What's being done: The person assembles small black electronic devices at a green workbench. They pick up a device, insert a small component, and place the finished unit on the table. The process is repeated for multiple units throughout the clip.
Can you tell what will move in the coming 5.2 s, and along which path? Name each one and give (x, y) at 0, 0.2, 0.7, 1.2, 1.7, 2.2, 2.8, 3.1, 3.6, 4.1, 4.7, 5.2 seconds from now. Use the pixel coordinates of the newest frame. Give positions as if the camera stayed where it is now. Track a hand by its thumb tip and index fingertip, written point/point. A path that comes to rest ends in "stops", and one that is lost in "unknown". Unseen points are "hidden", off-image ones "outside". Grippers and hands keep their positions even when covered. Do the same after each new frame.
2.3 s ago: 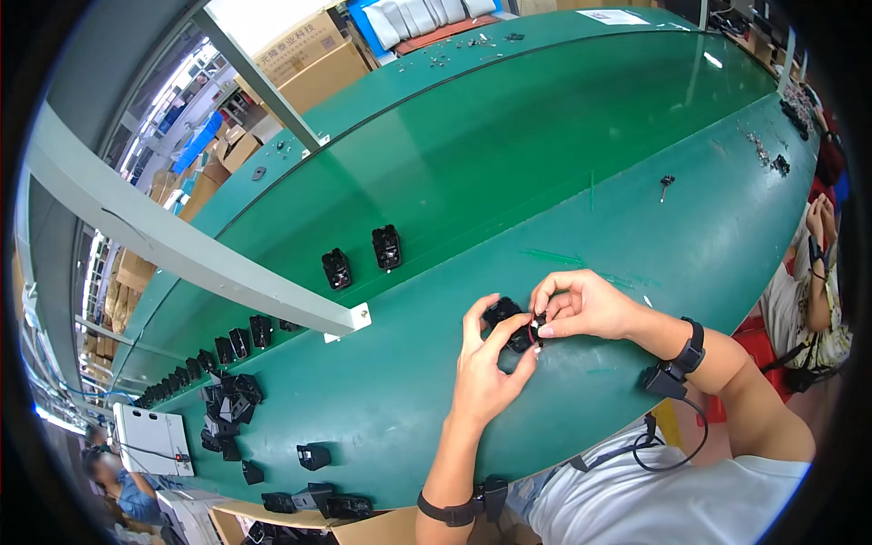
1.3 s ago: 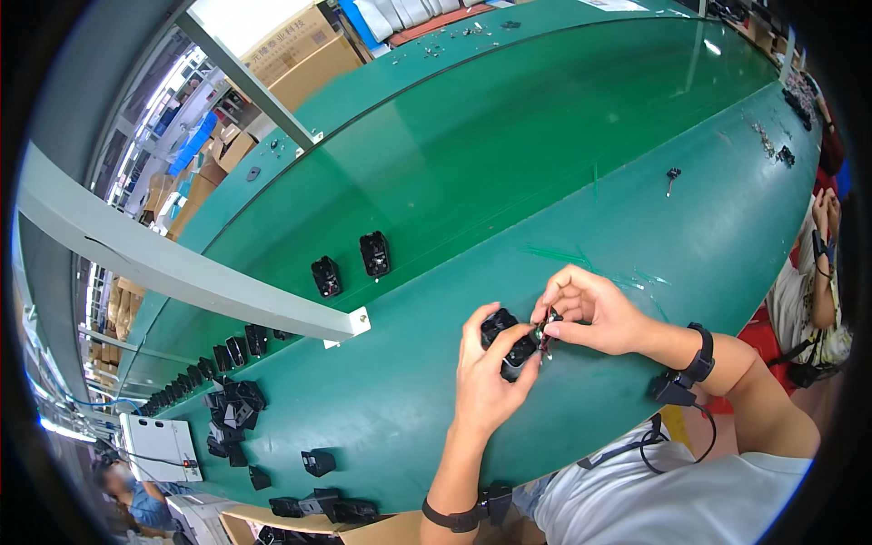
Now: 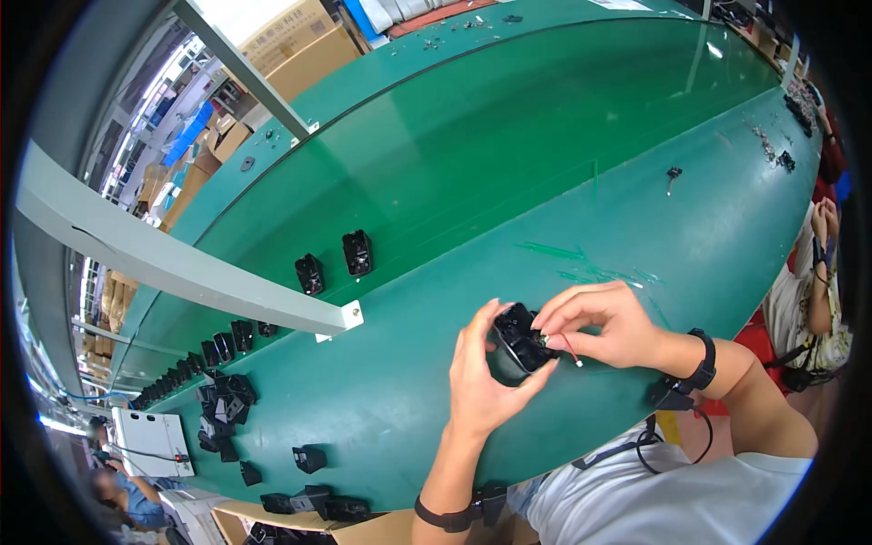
black plastic housing: (522, 338) (530, 338) (535, 340) (544, 328) (532, 344) (489, 393) (366, 277) (369, 258) (368, 246) stops
black plastic housing: (308, 456) (308, 456) (308, 456) (308, 456) (308, 456) (308, 456) (308, 456) (314, 449) (432, 368) (498, 311) (518, 326) (539, 331)
small wired component: hidden hidden hidden hidden hidden hidden hidden hidden (534, 337) (541, 298) (561, 310) (553, 311)
left hand: (548, 360)/(497, 303) (557, 367)/(512, 308) (565, 372)/(518, 297) (564, 380)/(516, 309) (574, 363)/(530, 311) (579, 371)/(521, 317) (328, 417)/(290, 415) (331, 439)/(297, 438) (441, 395)/(444, 371) (508, 325)/(483, 295) (530, 348)/(507, 305) (551, 342)/(523, 326)
right hand: (552, 340)/(547, 331) (550, 355)/(547, 348) (558, 356)/(562, 349) (550, 366)/(550, 359) (553, 356)/(559, 358) (579, 358)/(554, 354) (402, 275)/(404, 253) (401, 258)/(389, 232) (549, 340)/(530, 330) (549, 312)/(530, 291) (567, 310)/(564, 301) (558, 327)/(560, 313)

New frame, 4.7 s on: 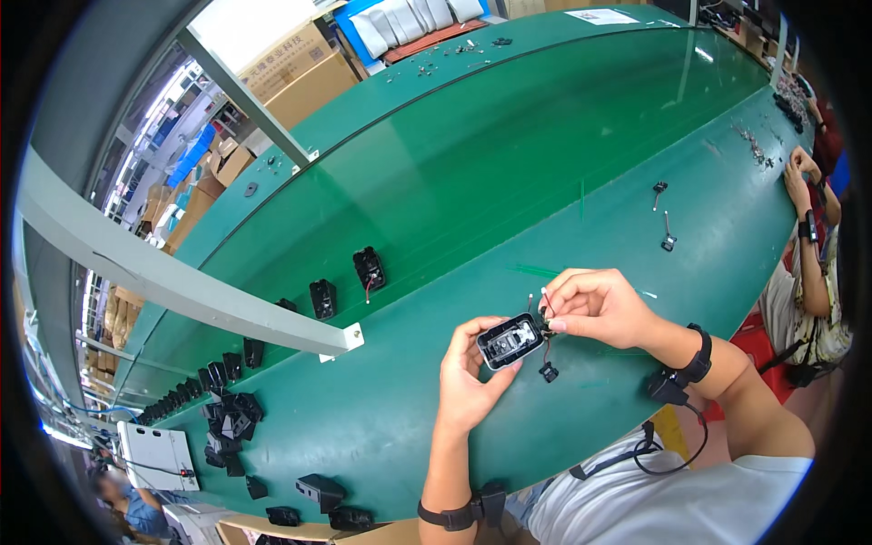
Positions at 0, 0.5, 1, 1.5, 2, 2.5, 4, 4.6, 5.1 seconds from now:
black plastic housing: (508, 341) (528, 343) (522, 340) (529, 339) (530, 341) (527, 344) (536, 340) (521, 329) (520, 344)
small wired component: (546, 324) (539, 325) (529, 327) (537, 325) (541, 328) (551, 333) (549, 346) hidden hidden
left hand: (521, 361)/(497, 322) (540, 355)/(511, 340) (541, 349)/(503, 332) (539, 349)/(516, 317) (540, 360)/(520, 316) (527, 364)/(512, 315) (519, 353)/(519, 308) (508, 341)/(509, 308) (519, 333)/(525, 334)
right hand: (553, 324)/(550, 316) (545, 340)/(546, 327) (547, 334)/(536, 319) (546, 332)/(542, 320) (551, 332)/(545, 319) (560, 333)/(567, 326) (556, 347)/(561, 335) (555, 361)/(539, 344) (552, 375)/(539, 362)

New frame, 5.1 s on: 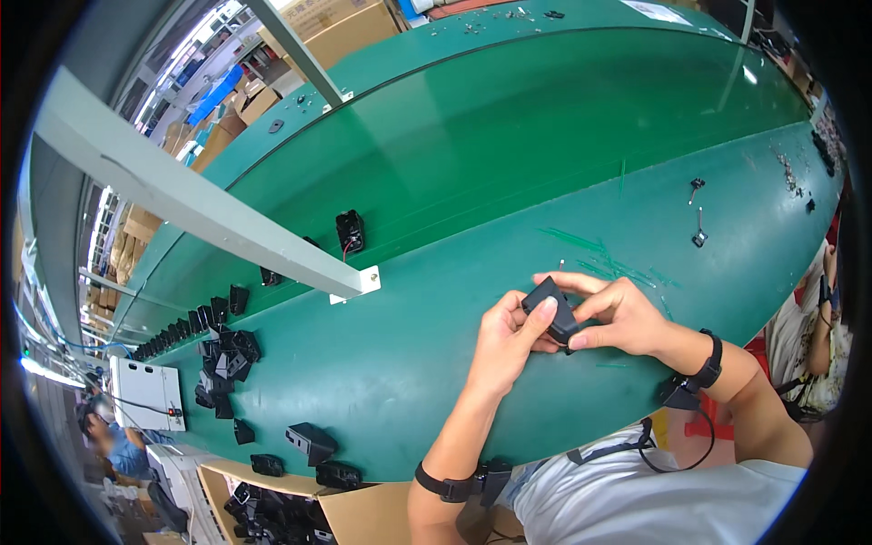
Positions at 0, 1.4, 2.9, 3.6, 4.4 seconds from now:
black plastic housing: (550, 311) (369, 230) stops
black plastic housing: (338, 476) (338, 476) hidden (563, 312) (596, 342)
small wired component: hidden (568, 296) (535, 303) (563, 274) (546, 305)
right hand: (574, 350)/(563, 335) (584, 287)/(570, 255) (546, 309)/(526, 305) (554, 287)/(541, 277) (543, 322)/(531, 296)

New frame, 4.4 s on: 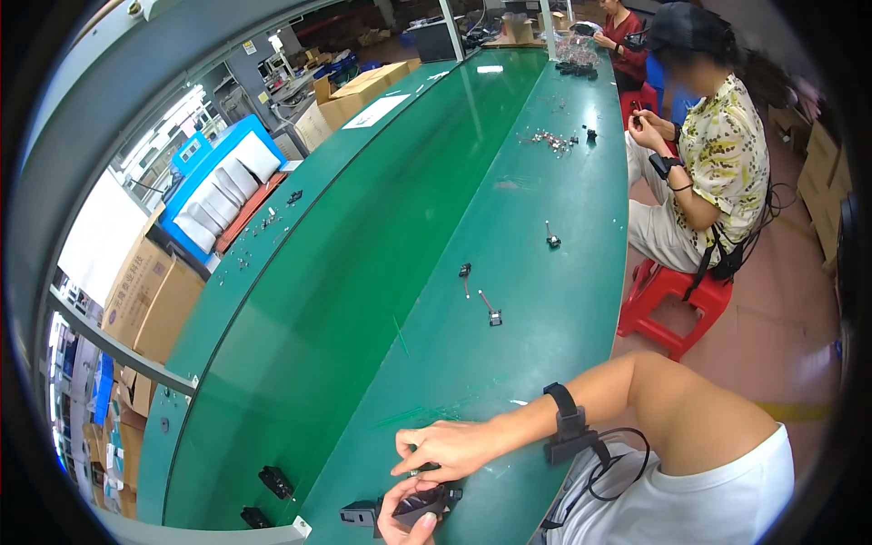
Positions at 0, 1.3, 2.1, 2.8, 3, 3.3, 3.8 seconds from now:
black plastic housing: (425, 504) (390, 504) (353, 531) (309, 420) (295, 435) stops
small wired component: (465, 271) (465, 271) (465, 271) (465, 271) (465, 271) (465, 271) (431, 326)
left hand: (432, 512)/(410, 478) (423, 502)/(397, 464) (390, 486)/(382, 464) (421, 490)/(357, 480) (424, 491)/(375, 478) (417, 491)/(383, 483) (404, 496)/(362, 479)
right hand: (423, 483)/(402, 471) (434, 489)/(430, 487) (436, 493)/(424, 494) (359, 391)/(348, 377) (375, 383)/(353, 367) (474, 283)/(466, 262) (431, 312)/(425, 315)

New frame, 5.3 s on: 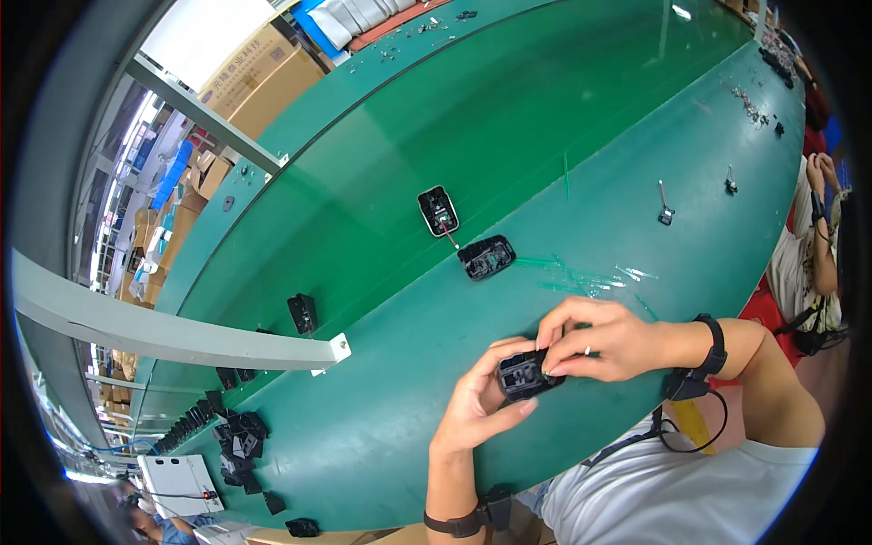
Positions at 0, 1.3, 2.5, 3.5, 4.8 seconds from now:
black plastic housing: (529, 373) (530, 357) (456, 185) (430, 212) (430, 212)
black plastic housing: (486, 256) (486, 256) (486, 256) (491, 273) (509, 376)
small wired component: (665, 215) (665, 215) hidden (637, 214) (524, 384)
left hand: (530, 401)/(528, 343) (510, 349)/(533, 355) (546, 356)/(526, 336) (510, 292)/(472, 256) (511, 384)/(500, 328)
right hand: (556, 371)/(552, 365) (561, 378)/(545, 365) (470, 212)/(465, 194) (622, 225)/(630, 216) (537, 383)/(536, 371)

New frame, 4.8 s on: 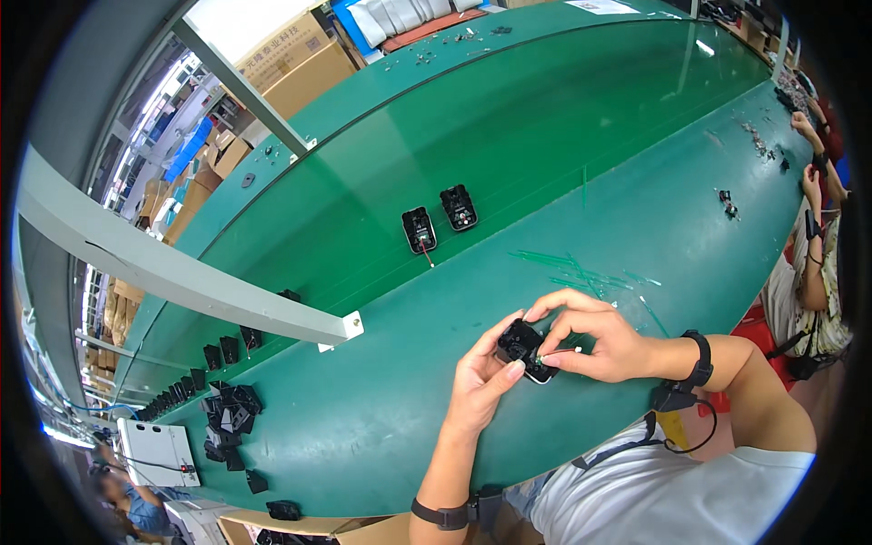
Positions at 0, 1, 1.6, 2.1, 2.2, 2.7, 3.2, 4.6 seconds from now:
black plastic housing: (527, 350) (527, 342) (458, 384) (498, 203) (479, 212) stops
black plastic housing: (256, 481) (256, 481) (256, 481) (256, 481) (256, 481) (265, 471) (274, 462) (466, 300)
small wired component: (549, 367) (549, 367) (549, 367) (549, 367) (549, 367) (549, 367) (538, 365) (553, 277)
left hand: (522, 366)/(514, 314) (511, 339)/(506, 307) (521, 325)/(514, 293) (446, 313)/(490, 323) (429, 322)/(472, 333) (281, 455)/(234, 450) (289, 463)/(275, 460) (486, 309)/(472, 299)
right hand: (548, 364)/(549, 353) (558, 370)/(541, 352) (571, 326)/(562, 309) (537, 181)/(523, 161) (550, 185)/(535, 165) (586, 355)/(565, 331) (579, 346)/(567, 327) (570, 229)/(576, 240)

